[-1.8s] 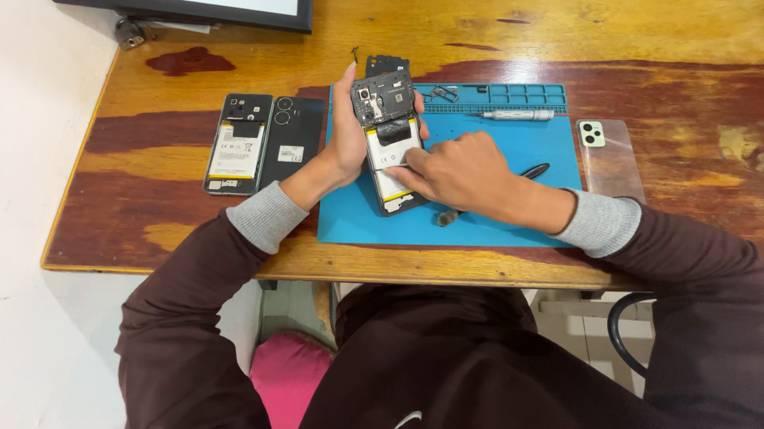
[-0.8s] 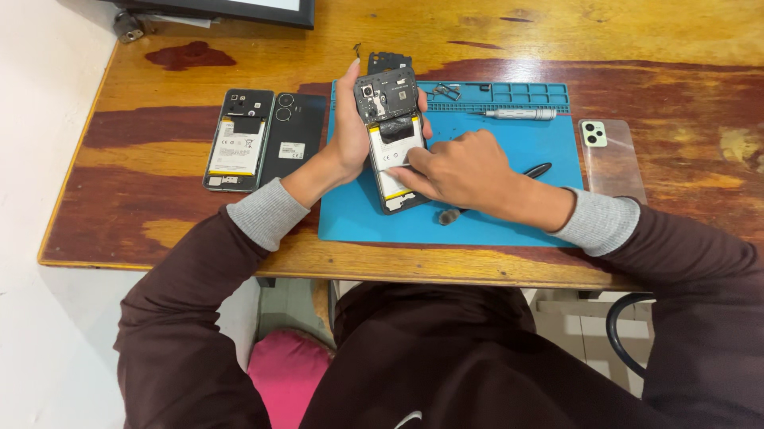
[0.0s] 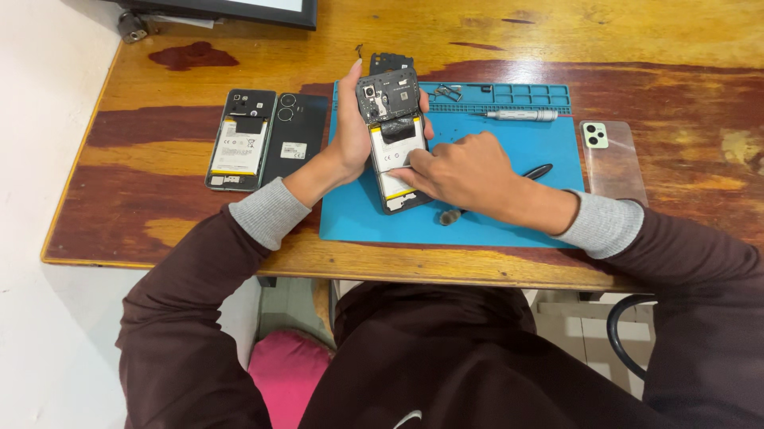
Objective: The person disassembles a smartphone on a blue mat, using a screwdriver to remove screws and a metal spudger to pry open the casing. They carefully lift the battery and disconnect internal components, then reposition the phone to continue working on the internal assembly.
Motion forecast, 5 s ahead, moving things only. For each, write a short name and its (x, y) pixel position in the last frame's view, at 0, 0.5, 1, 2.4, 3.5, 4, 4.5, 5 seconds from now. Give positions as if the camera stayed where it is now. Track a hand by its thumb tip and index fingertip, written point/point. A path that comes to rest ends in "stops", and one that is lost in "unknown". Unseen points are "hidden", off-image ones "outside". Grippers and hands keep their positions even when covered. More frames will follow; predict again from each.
small clear plastic pick: (386, 172) (388, 172) (389, 173) (386, 172) (387, 171) (389, 178) (389, 176) (395, 158)
right hand: (395, 178)/(437, 172) (398, 179)/(440, 173) (399, 180)/(442, 173) (396, 181)/(435, 180) (397, 180)/(435, 179) (399, 186)/(438, 185) (400, 185)/(441, 185) (412, 159)/(436, 186)

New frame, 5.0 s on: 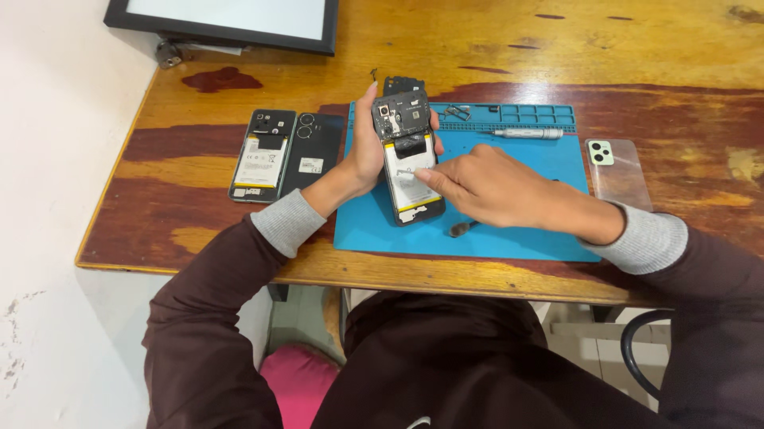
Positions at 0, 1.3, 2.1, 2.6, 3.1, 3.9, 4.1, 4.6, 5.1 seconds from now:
thin metal spudger: hidden (483, 183) (470, 210) (471, 203) (447, 218) stops
small clear plastic pick: (406, 174) hidden (492, 167) stops
right hand: (422, 175)/(445, 202) (480, 186)/(501, 177) (499, 212)/(474, 201) (497, 204)/(472, 194) (464, 223)/(457, 212) (465, 226)/(454, 213) (464, 226)/(452, 214) (466, 226)/(454, 214) (469, 234)/(456, 219)

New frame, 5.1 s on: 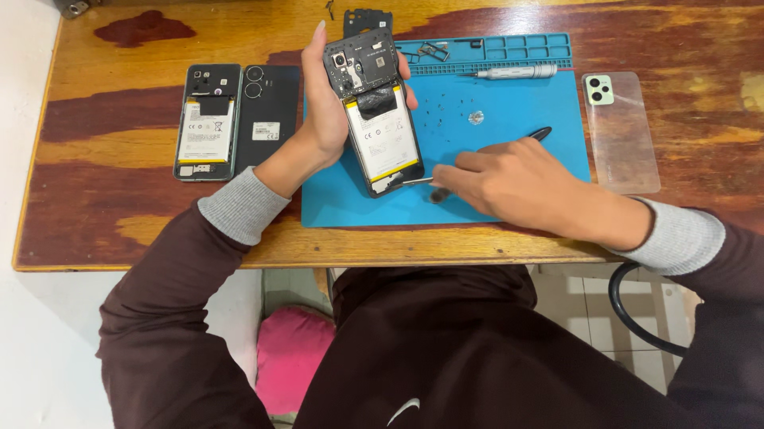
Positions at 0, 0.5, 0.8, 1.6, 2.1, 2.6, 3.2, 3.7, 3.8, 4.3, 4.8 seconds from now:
right hand: (455, 190)/(440, 175) (453, 193)/(447, 189) (452, 192)/(450, 182) (430, 203)/(456, 190) (426, 197)/(456, 187) (426, 198)/(454, 185) (427, 196)/(461, 183) (433, 186)/(462, 178) (428, 191)/(457, 180) (427, 184)/(448, 174) (429, 188)/(447, 175)

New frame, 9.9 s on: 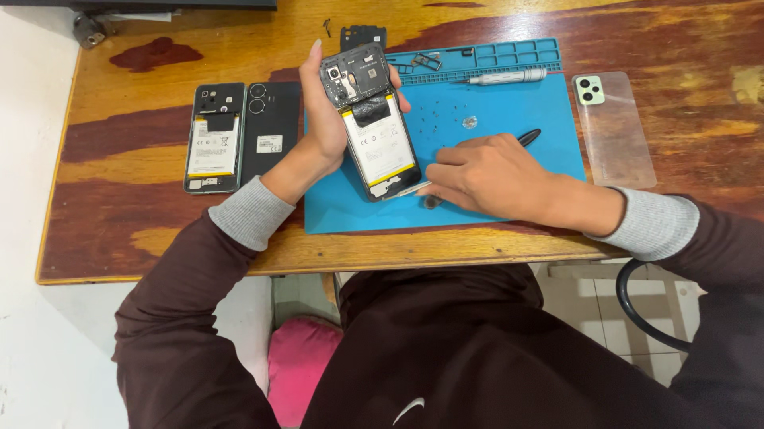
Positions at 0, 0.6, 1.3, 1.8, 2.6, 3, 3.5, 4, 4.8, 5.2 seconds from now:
right hand: (427, 194)/(445, 183) (411, 193)/(437, 178) (416, 191)/(438, 188) (415, 196)/(456, 188) (417, 200)/(455, 188) (409, 202)/(452, 193) (410, 203)/(452, 192) (411, 201)/(449, 190) (414, 198)/(412, 175) (429, 197)/(382, 192)

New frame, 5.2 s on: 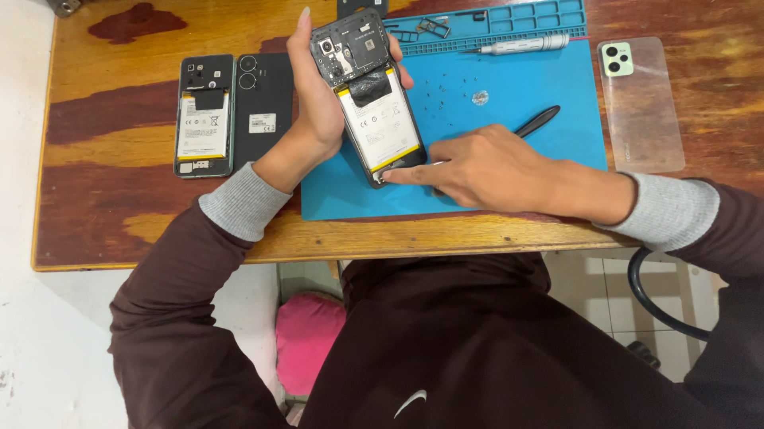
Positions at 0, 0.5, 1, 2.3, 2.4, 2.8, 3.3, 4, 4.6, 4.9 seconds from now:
thin metal spudger: (436, 164) (432, 170) (432, 176) (434, 173) (433, 174) hidden hidden (414, 182) stops
right hand: (436, 180)/(386, 175) (446, 185)/(393, 179) (441, 197)/(392, 181) (444, 192)/(393, 176) (442, 192)/(392, 179) (445, 184)/(392, 179) (439, 185)/(393, 176) (425, 192)/(422, 184) (420, 189)/(425, 182) (420, 187)/(425, 179)

